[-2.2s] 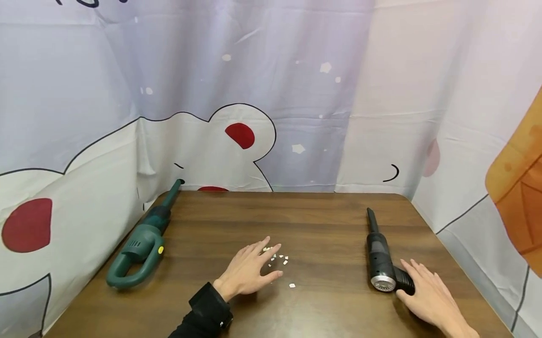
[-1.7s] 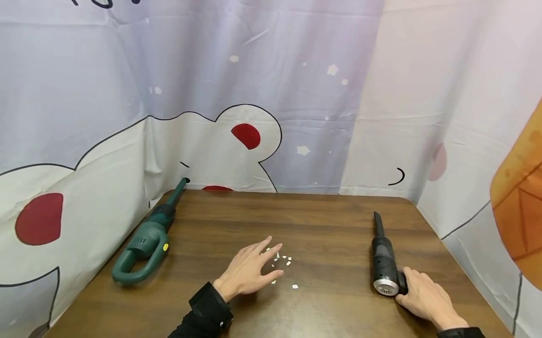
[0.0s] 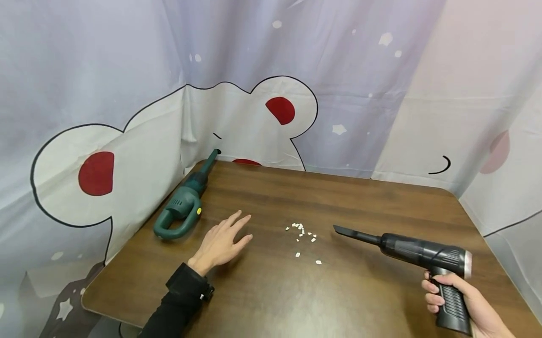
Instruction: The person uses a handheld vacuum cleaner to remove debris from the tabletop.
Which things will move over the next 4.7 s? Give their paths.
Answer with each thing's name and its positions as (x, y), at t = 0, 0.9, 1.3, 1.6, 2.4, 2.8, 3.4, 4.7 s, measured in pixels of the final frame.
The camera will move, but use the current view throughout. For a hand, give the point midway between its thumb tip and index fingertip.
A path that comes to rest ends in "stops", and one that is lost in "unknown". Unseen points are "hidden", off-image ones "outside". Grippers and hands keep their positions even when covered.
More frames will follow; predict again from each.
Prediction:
black handheld vacuum cleaner: (421, 253) (400, 257) (398, 256) (398, 255) (388, 252) (385, 251) (382, 247) (379, 246)
right hand: (436, 280) (417, 281) (414, 280) (413, 280) (403, 274) (399, 272) (395, 268) (390, 267)

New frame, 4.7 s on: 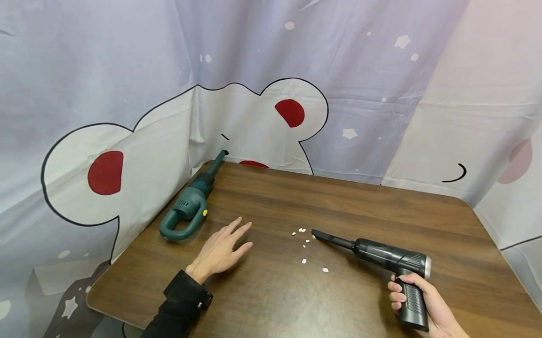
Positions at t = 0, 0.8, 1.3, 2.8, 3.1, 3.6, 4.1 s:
black handheld vacuum cleaner: (390, 257) (383, 256) (381, 254) (378, 253) (376, 253) (372, 253) (377, 254)
right hand: (401, 280) (394, 277) (392, 275) (388, 274) stops

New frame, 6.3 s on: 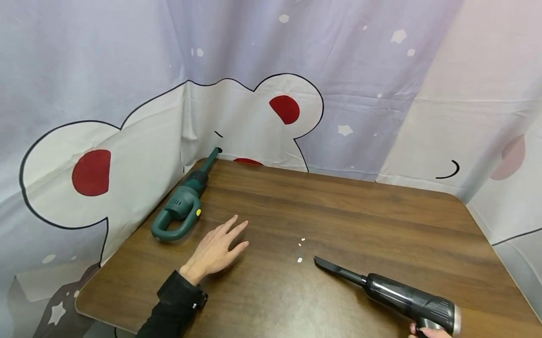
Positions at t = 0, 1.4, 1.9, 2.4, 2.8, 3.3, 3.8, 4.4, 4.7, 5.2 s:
black handheld vacuum cleaner: (406, 300) (390, 292) (388, 288) (385, 285) (384, 284) (383, 281) (381, 279) (387, 277) stops
right hand: (424, 334) (407, 325) (403, 320) (400, 314) (398, 313) (396, 311) stops

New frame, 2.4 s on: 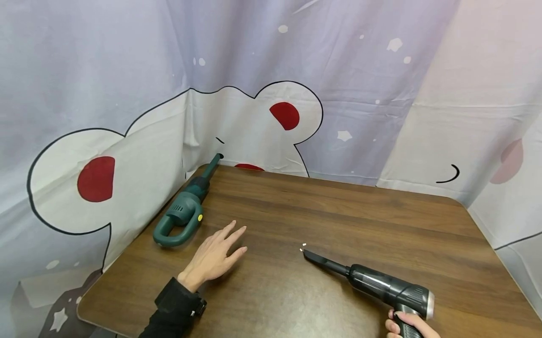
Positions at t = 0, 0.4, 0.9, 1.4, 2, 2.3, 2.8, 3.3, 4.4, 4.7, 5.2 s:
black handheld vacuum cleaner: (386, 288) (385, 288) (384, 285) (382, 283) (388, 281) (386, 280) (386, 282) (390, 283) (385, 286) (385, 283) (392, 261)
right hand: (401, 318) (400, 317) (398, 315) (395, 312) (399, 309) (397, 307) (398, 311) (403, 314) (399, 319) (398, 315) (402, 295)

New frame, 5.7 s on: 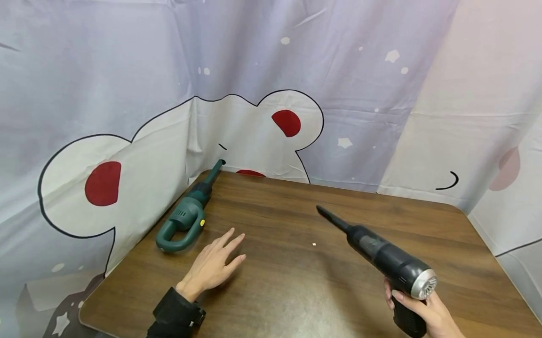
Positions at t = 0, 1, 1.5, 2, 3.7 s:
black handheld vacuum cleaner: (386, 258) (400, 269) (384, 256) (391, 257) hidden
left hand: (245, 247) (245, 248) (244, 248) (246, 245) (288, 241)
right hand: (393, 289) (407, 297) (396, 284) (410, 285) unknown

